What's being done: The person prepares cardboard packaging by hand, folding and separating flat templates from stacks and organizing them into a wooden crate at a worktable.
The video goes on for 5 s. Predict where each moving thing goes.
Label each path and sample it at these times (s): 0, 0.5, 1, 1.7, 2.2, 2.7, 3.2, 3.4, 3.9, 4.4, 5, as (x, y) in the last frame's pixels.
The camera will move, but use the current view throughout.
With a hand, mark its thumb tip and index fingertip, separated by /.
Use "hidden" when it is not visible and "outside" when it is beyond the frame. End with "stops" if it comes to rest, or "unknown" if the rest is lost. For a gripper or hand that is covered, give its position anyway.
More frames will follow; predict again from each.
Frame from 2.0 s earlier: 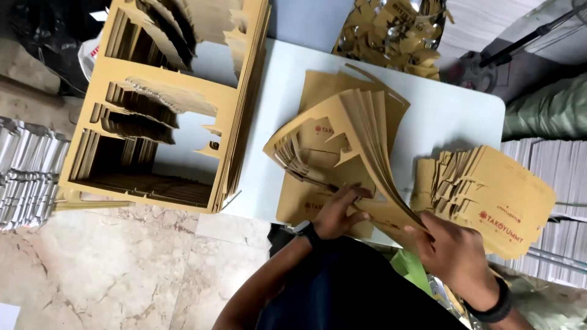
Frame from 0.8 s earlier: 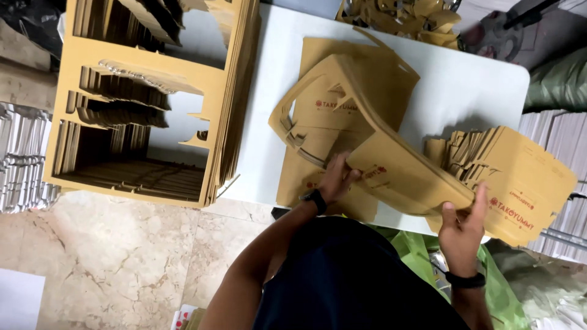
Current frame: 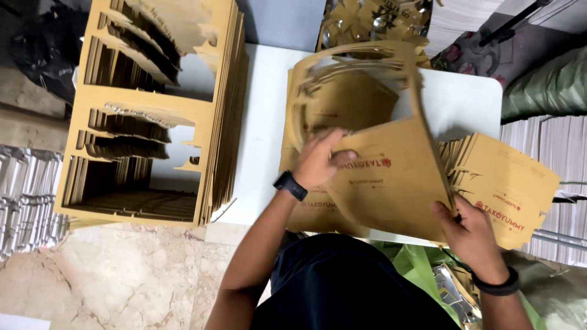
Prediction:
bunch of die-cut brown cardboard sheets: (376, 147) (355, 183) (349, 141) (329, 163) (328, 160) (330, 161) (326, 156) (325, 154) (326, 160) stops
left hand: (356, 153)/(348, 135) (352, 161)/(356, 139) (354, 155)/(360, 133) (289, 201)/(283, 203) (285, 208)/(275, 209) (282, 207)/(274, 212) (285, 199)/(276, 209) (275, 207)/(282, 212) (269, 226)/(284, 222) (271, 228)/(283, 228) (282, 230)/(275, 234)
right hand: (435, 207)/(432, 204) (408, 225)/(394, 219) (387, 207)/(380, 200) (362, 209)/(355, 212) (302, 214)/(307, 224) (283, 216)/(291, 223) (291, 212)/(297, 221) (282, 207)/(292, 215) (292, 207)/(302, 219) (308, 220)/(320, 229) (307, 222)/(321, 230)

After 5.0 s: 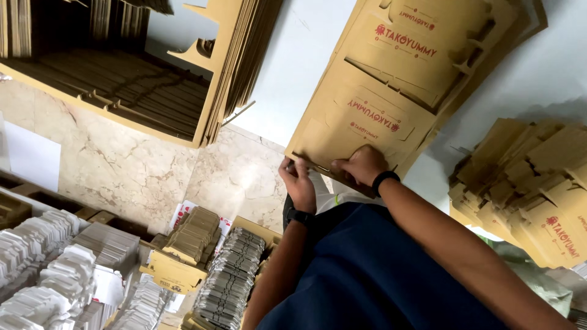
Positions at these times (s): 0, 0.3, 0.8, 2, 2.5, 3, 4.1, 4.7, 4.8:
left hand: (299, 159)/(290, 159) (345, 173)/(339, 172) (342, 170)/(340, 179) (376, 180)/(425, 152) (372, 187)/(418, 147) (345, 100)/(345, 64) (339, 89)/(331, 89) (349, 85)/(334, 92) (348, 79)/(330, 89)
right hand: (334, 165)/(346, 179) (336, 165)/(347, 180) (334, 164)/(347, 178) (390, 187)/(368, 191) (394, 188)/(374, 198) (386, 192)/(369, 200) (348, 106)/(348, 121) (343, 100)/(350, 117) (344, 97)/(349, 116)

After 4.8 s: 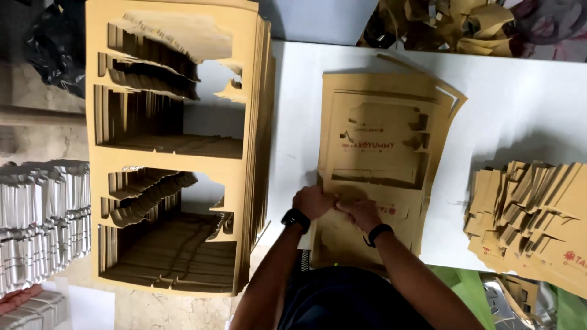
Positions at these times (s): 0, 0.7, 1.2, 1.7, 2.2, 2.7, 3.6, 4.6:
left hand: (333, 197)/(323, 208) (341, 210)/(335, 209) (352, 211)/(341, 217) (320, 211)/(319, 201) (328, 214)/(324, 211) (331, 235)/(317, 228) (342, 236)/(338, 234) (332, 228)/(317, 222)
right hand: (337, 204)/(347, 217) (349, 212)/(350, 219) (352, 225)/(365, 198) (344, 210)/(345, 218) (330, 215)/(335, 222) (334, 218)/(341, 228) (329, 219)/(337, 229) (330, 218)/(336, 229)

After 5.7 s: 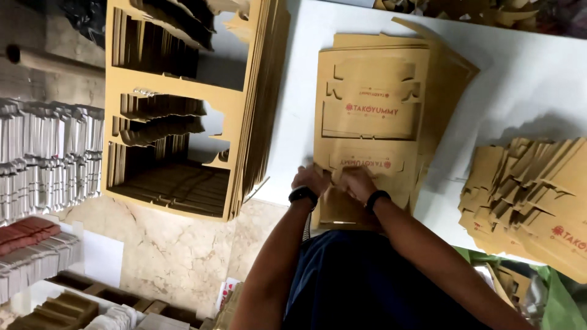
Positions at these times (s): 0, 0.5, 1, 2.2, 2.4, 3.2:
left hand: (330, 174)/(313, 170) (339, 178)/(332, 178) (334, 168)/(336, 174) (324, 179)/(313, 164) (323, 181)/(312, 166) (393, 171)/(365, 144)
right hand: (340, 179)/(344, 186) (340, 171)/(347, 181) (332, 172)/(333, 172) (409, 163)/(417, 161) (405, 162)/(408, 162) (404, 167)/(418, 149)

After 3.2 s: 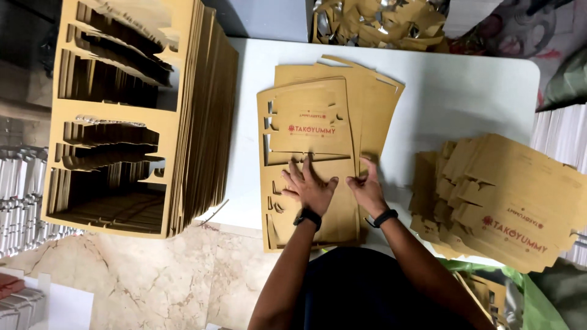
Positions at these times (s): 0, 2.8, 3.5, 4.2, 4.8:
left hand: (337, 182)/(307, 158) (297, 198)/(280, 197) (335, 187)/(300, 155) (340, 193)/(302, 158) (341, 196)/(299, 166)
right hand: (348, 178)/(360, 161) (341, 165)/(337, 163) (331, 183)/(350, 191) (349, 205)/(353, 188) (344, 206)/(351, 203)

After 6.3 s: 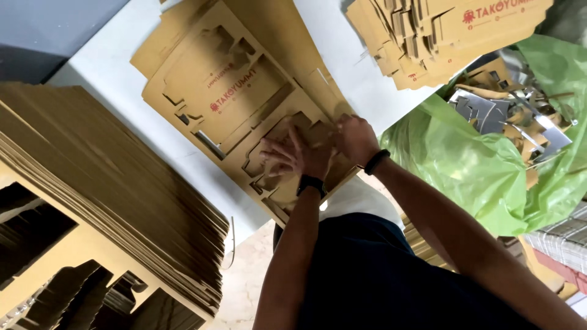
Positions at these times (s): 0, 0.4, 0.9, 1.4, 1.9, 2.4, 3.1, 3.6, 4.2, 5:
left hand: (339, 139)/(285, 121) (341, 142)/(286, 121) (340, 142)/(288, 118) (334, 138)/(275, 128) (317, 122)/(262, 133) (314, 127)/(264, 130) (312, 127)/(262, 131) (300, 129)/(260, 137) (299, 124)/(260, 135) (296, 127)/(262, 135)
right hand: (335, 142)/(338, 131) (346, 147)/(351, 135) (337, 134)/(344, 125) (327, 128)/(339, 125) (328, 134)/(334, 132) (327, 131)/(333, 136) (325, 125)/(338, 127) (304, 124)/(321, 110) (311, 111)/(314, 126) (311, 113)/(319, 123)

